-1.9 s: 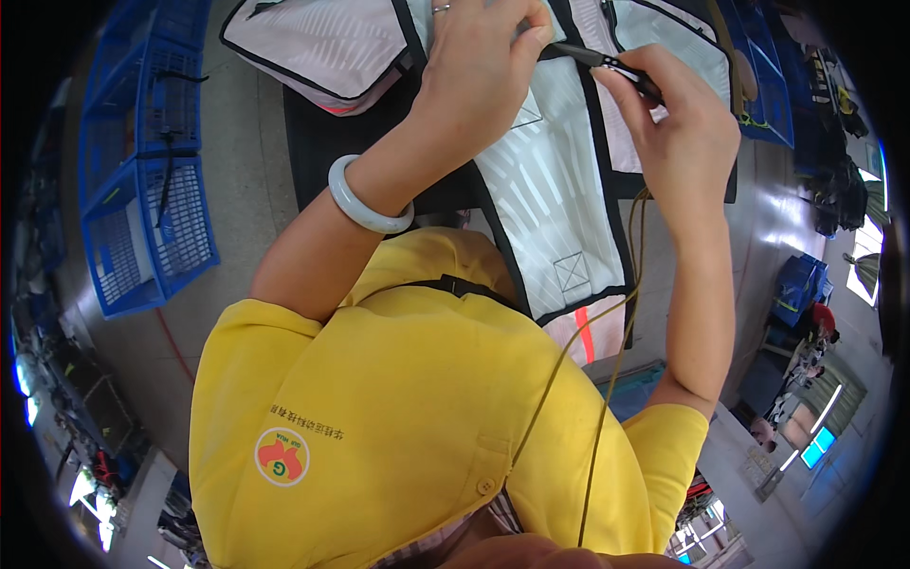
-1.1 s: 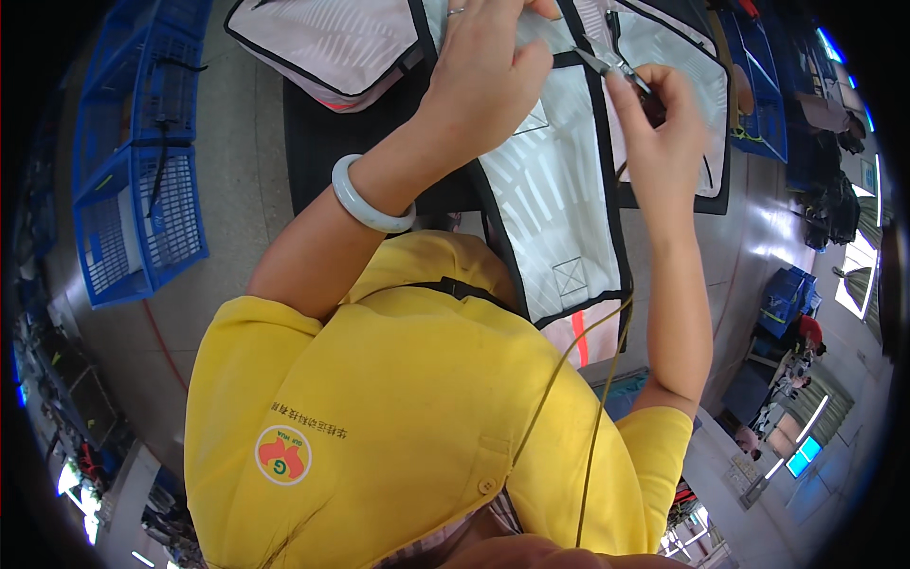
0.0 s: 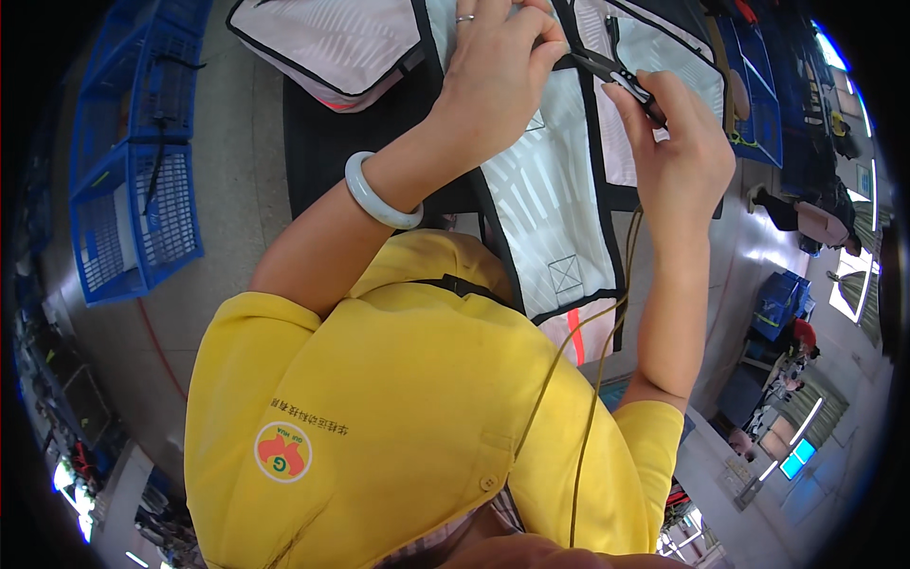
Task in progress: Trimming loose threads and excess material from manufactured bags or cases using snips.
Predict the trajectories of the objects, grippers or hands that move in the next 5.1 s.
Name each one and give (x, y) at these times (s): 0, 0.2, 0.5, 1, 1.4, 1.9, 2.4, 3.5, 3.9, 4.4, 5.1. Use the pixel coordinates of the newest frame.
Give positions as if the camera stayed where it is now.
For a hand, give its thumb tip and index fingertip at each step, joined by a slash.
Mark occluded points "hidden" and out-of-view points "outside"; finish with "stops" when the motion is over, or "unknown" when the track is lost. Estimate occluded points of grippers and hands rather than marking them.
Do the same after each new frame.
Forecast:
pink and pale blue bag with black trim: (545, 168) (548, 167) (546, 168) (538, 160) (538, 160) (547, 179) (563, 201) (621, 128) (635, 137) (618, 151) (621, 154)
black thread snips: (623, 80) (622, 76) (616, 70) (681, 128) (660, 194) (642, 246) (671, 280) (663, 294) (702, 309) (619, 273) (649, 293)
left hand: (563, 42)/(557, 32) (568, 41)/(562, 33) (564, 36)/(560, 28) (338, 111)/(362, 111) (398, 140)/(399, 157) (489, 130)/(480, 131) (513, 133)/(513, 128) (577, 231)/(559, 235) (581, 231)/(560, 253) (576, 230)/(572, 256) (579, 228)/(573, 254)
right hand: (611, 88)/(649, 96) (616, 86)/(646, 88) (624, 79)/(649, 78) (679, 140)/(678, 146) (669, 202)/(649, 200) (650, 249)/(635, 249) (671, 278)/(653, 265) (659, 285)/(633, 255) (702, 321)/(687, 284) (612, 285)/(637, 270) (637, 284)/(644, 276)

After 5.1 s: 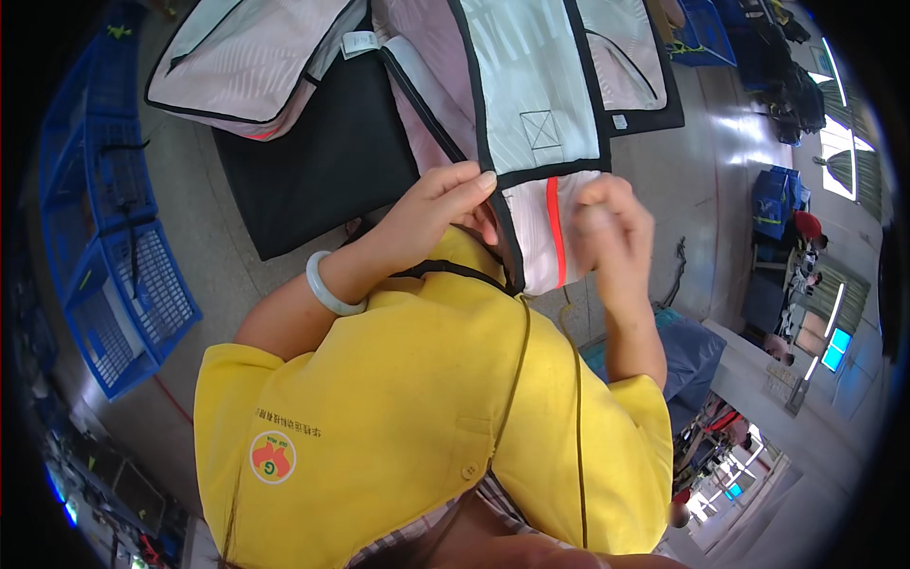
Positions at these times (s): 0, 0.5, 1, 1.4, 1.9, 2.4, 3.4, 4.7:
pink and pale blue bag with black trim: (509, 85) (497, 88) (493, 92) (496, 94) (515, 97) (509, 92) (515, 96) (487, 95)
black thread snips: (591, 220) (544, 218) (525, 214) (533, 219) (548, 225) (546, 239) (567, 225) (596, 238)
left hand: (491, 177)/(497, 206) (478, 181)/(492, 211) (472, 186)/(485, 217) (473, 186)/(485, 216) (506, 220)/(499, 225) (500, 217)/(509, 221) (501, 171)/(492, 196) (471, 188)/(460, 196)
right hand: (573, 214)/(580, 203) (531, 229)/(559, 214) (514, 222)/(539, 207) (520, 225)/(547, 212) (533, 230)/(550, 224) (534, 242)/(560, 237) (545, 227)/(574, 221) (550, 229)/(586, 211)

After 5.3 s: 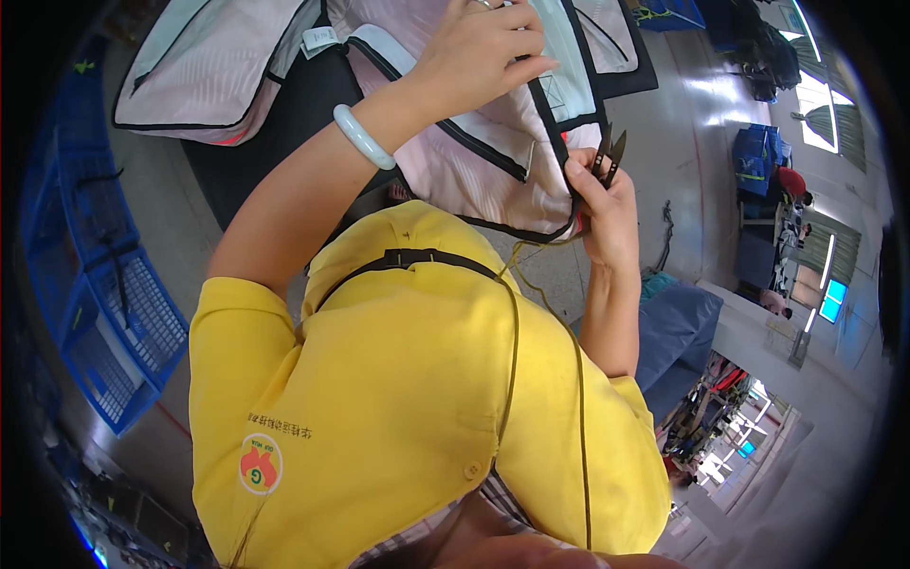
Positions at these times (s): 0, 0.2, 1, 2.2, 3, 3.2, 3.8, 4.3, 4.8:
pink and pale blue bag with black trim: (491, 92) (493, 92) (493, 101) (510, 92) (500, 93) stops
black thread snips: (607, 159) (607, 157) (584, 145) (597, 226) (593, 195) (596, 194) (589, 189) (607, 199) (583, 209)
left hand: (553, 60)/(538, 49) (549, 56)/(531, 50) (549, 62)/(528, 56) (572, 157)/(569, 155) (571, 161)/(562, 152) (571, 158)/(563, 149) (569, 159)/(565, 150) (574, 162)/(567, 152) (570, 154)/(565, 148)
right hand: (570, 162)/(564, 164) (572, 161)/(566, 163) (593, 156)/(600, 137) (568, 215)/(571, 210) (590, 204)/(607, 190) (593, 202)/(611, 189) (586, 197)/(603, 185) (593, 204)/(615, 197) (570, 210)/(594, 209)

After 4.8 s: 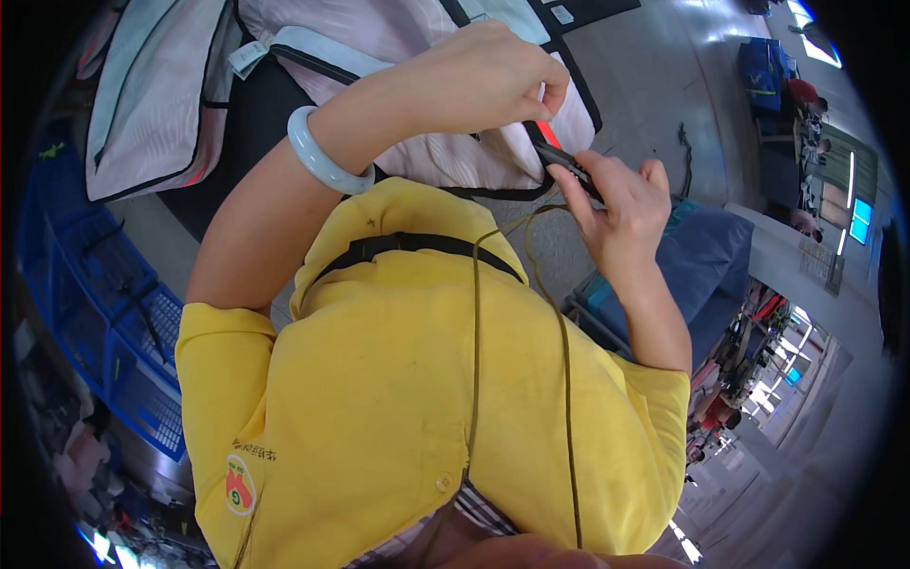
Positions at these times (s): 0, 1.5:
black thread snips: (572, 168) (642, 93)
left hand: (544, 106)/(536, 99) (512, 17)/(548, 16)
right hand: (557, 171)/(585, 167) (606, 75)/(589, 81)

